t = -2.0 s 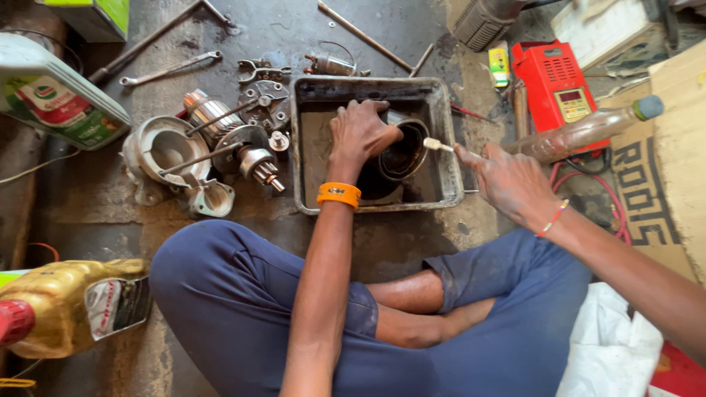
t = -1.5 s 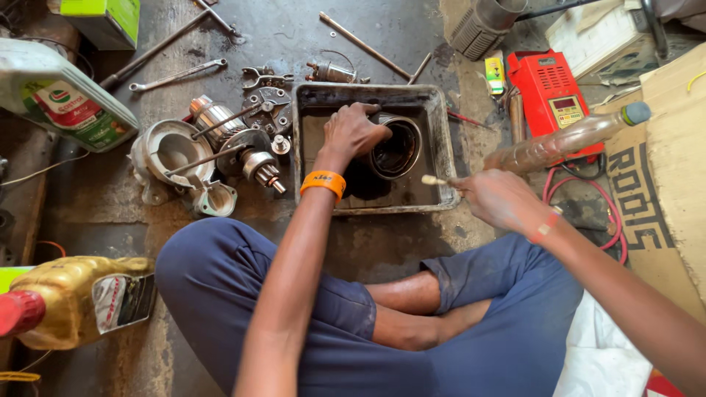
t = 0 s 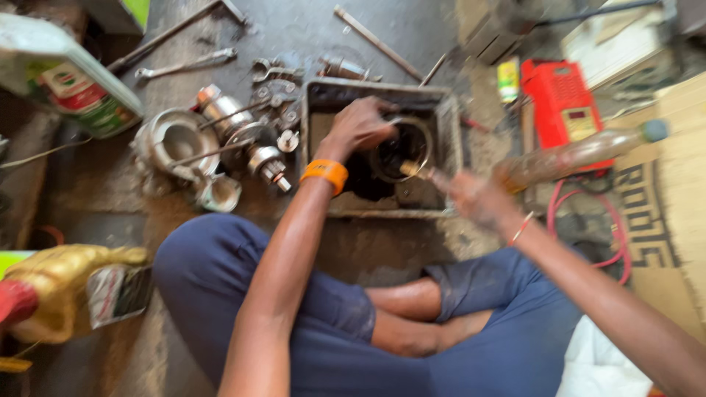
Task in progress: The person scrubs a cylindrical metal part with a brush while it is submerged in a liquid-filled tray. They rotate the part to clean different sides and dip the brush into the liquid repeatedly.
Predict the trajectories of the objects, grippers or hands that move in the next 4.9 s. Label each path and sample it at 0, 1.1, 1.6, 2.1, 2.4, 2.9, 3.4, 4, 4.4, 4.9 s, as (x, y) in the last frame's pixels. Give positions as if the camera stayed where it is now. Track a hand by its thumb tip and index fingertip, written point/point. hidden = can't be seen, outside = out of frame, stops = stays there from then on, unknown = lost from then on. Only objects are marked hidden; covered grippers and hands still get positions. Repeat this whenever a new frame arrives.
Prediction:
dark cylindrical metal housing: (398, 149) (402, 148) (401, 147) (402, 150) (404, 150) (405, 148) (401, 148) (404, 134) (404, 137) (393, 152)
cream toothbrush: (426, 175) (444, 150) (441, 170) (440, 171) (438, 176) (435, 183) (437, 175) (434, 171) (438, 177) (429, 194)
left hand: (383, 135)/(392, 110) (412, 128)/(395, 111) (416, 128)/(395, 114) (418, 131)/(395, 113) (418, 132)/(399, 112) (422, 129)/(395, 111) (419, 130)/(401, 114) (399, 155)/(374, 93) (397, 160)/(370, 105) (390, 140)/(392, 112)
right hand: (453, 183)/(434, 171) (481, 164)/(452, 146) (469, 179)/(465, 172) (464, 180)/(454, 175) (463, 191)/(461, 189) (462, 193)/(452, 184) (457, 192)/(448, 183) (444, 182)/(457, 197) (449, 189)/(450, 194) (444, 199)/(434, 193)

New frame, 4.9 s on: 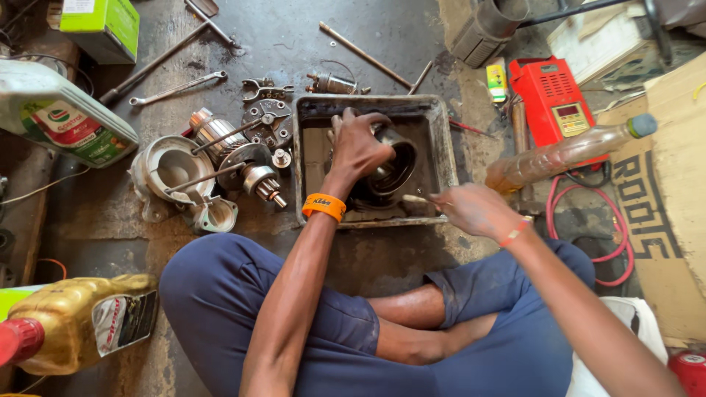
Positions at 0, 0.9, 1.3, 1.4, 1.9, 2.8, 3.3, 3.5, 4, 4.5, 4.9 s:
cream toothbrush: (428, 201) (423, 177) (392, 176) (384, 176) hidden hidden (392, 181) (392, 185) (390, 178) (391, 173) (383, 175)
right hand: (443, 206)/(433, 199) (444, 196)/(436, 187) (413, 191)/(409, 188) (408, 189)/(402, 187) (412, 188)/(412, 188) (404, 181)/(401, 182) (412, 210)/(416, 212) (414, 206)/(420, 211) (405, 191)/(412, 202) (401, 191)/(393, 186) (405, 193)/(398, 184)

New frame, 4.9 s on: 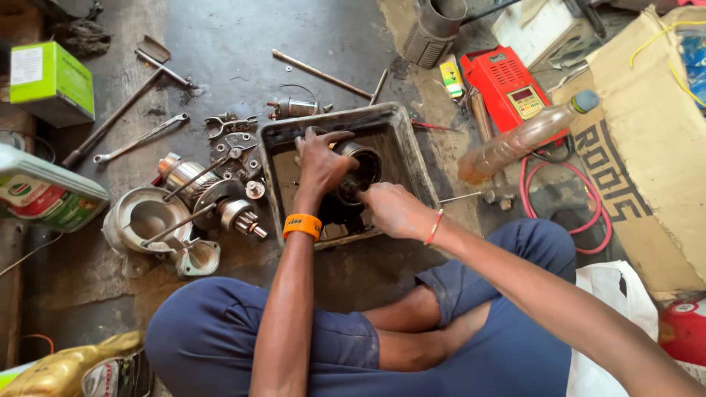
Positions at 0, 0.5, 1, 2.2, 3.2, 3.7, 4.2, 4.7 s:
cream toothbrush: (357, 191) (355, 183) (357, 182) hidden (373, 191) (371, 194) (381, 201) (398, 209)
left hand: (356, 164)/(351, 133) (358, 166)/(354, 135) (359, 167)/(355, 135) (359, 165)/(354, 135) (354, 165)/(350, 137) (352, 159)/(335, 118) (350, 178)/(319, 134) (347, 173)/(344, 139)
right hand: (381, 205)/(374, 197) (374, 201)/(370, 197) (375, 215)/(385, 208) (374, 197)/(373, 192) (386, 208)/(382, 205) (389, 208)/(385, 207) (388, 210)/(375, 192) (411, 214)/(404, 210)

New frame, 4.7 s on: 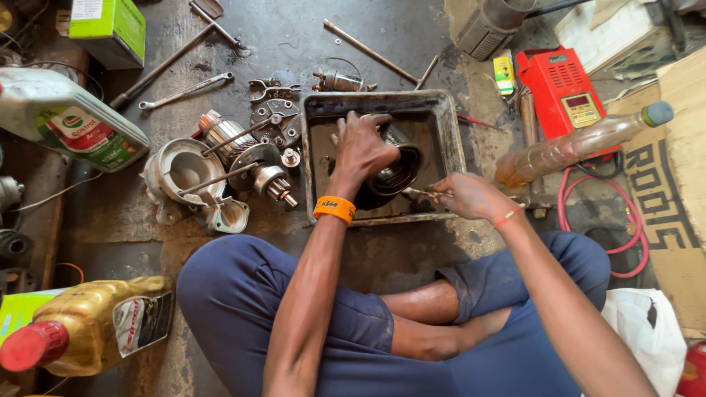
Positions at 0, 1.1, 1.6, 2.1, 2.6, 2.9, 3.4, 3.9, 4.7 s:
dark cylindrical metal housing: (393, 162) (387, 151) (392, 149) (396, 153) (397, 154) (394, 153) (396, 151) (391, 133) (400, 146)
cream toothbrush: (430, 194) (400, 181) (408, 169) (405, 168) (407, 173) (408, 176) (410, 182) (422, 183) (444, 184)
left hand: (386, 151)/(387, 115) (385, 133)/(391, 113) (390, 133)/(396, 114) (398, 140)/(401, 122) (405, 141)/(402, 123) (404, 140)/(402, 123) (398, 140)/(391, 109) (403, 140)/(357, 97) (410, 156)/(399, 117)
right hand: (444, 202)/(436, 197) (425, 191)/(420, 186) (425, 189)/(414, 181) (409, 187)/(408, 182) (413, 185)/(410, 184) (406, 187)/(408, 187) (402, 193)/(406, 184) (379, 176)/(402, 170) (453, 196)/(441, 178)

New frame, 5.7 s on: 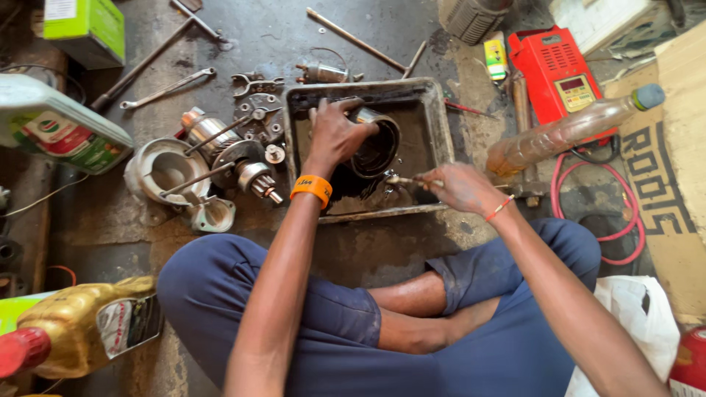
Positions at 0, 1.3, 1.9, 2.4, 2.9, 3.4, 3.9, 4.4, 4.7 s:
cream toothbrush: (416, 183) (397, 184) (397, 184) (397, 184) (397, 184) (394, 157) (400, 166) (380, 175) (398, 168)
left hand: (377, 129)/(361, 102) (376, 124)/(361, 104) (381, 130)/(363, 106) (381, 126)/(365, 104) (378, 124)/(362, 102) (382, 124)/(367, 98) (387, 131)/(376, 102) stops
right hand: (429, 193)/(422, 186) (437, 200)/(442, 164) (545, 356)/(592, 348) (567, 355)/(602, 350) (423, 209)/(438, 178) (407, 170)/(401, 165) (403, 177)/(397, 173) (394, 181)/(390, 176) (408, 196)/(405, 190)

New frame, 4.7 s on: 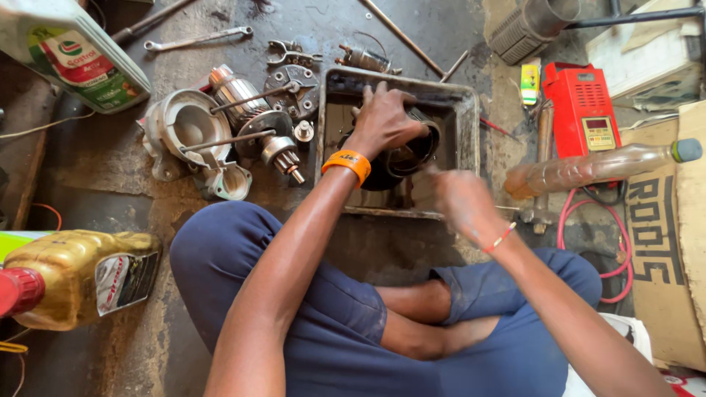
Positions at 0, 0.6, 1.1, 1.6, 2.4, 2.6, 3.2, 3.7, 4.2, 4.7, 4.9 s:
dark cylindrical metal housing: (410, 143) (409, 140) (415, 119) (406, 145) (408, 141) (407, 140) (410, 135) (408, 134) (404, 137) stops
cream toothbrush: (428, 169) (415, 180) (434, 166) (439, 194) (428, 157) (427, 163) (423, 150) (418, 159) (433, 161) (428, 148) (425, 152)
left hand: (426, 131)/(416, 100) (419, 121)/(404, 86) (410, 129)/(398, 75) (412, 134)/(414, 107) (421, 131)/(415, 97) stops
right hand: (434, 198)/(431, 191) (438, 197)/(437, 199) (445, 176)/(438, 166) (454, 202)/(452, 194) (447, 180)/(441, 174) (426, 173)/(433, 181) (426, 169)/(423, 159) (419, 164)/(427, 167) (444, 185)/(440, 178) (445, 175)/(432, 160) (435, 169)/(429, 162)

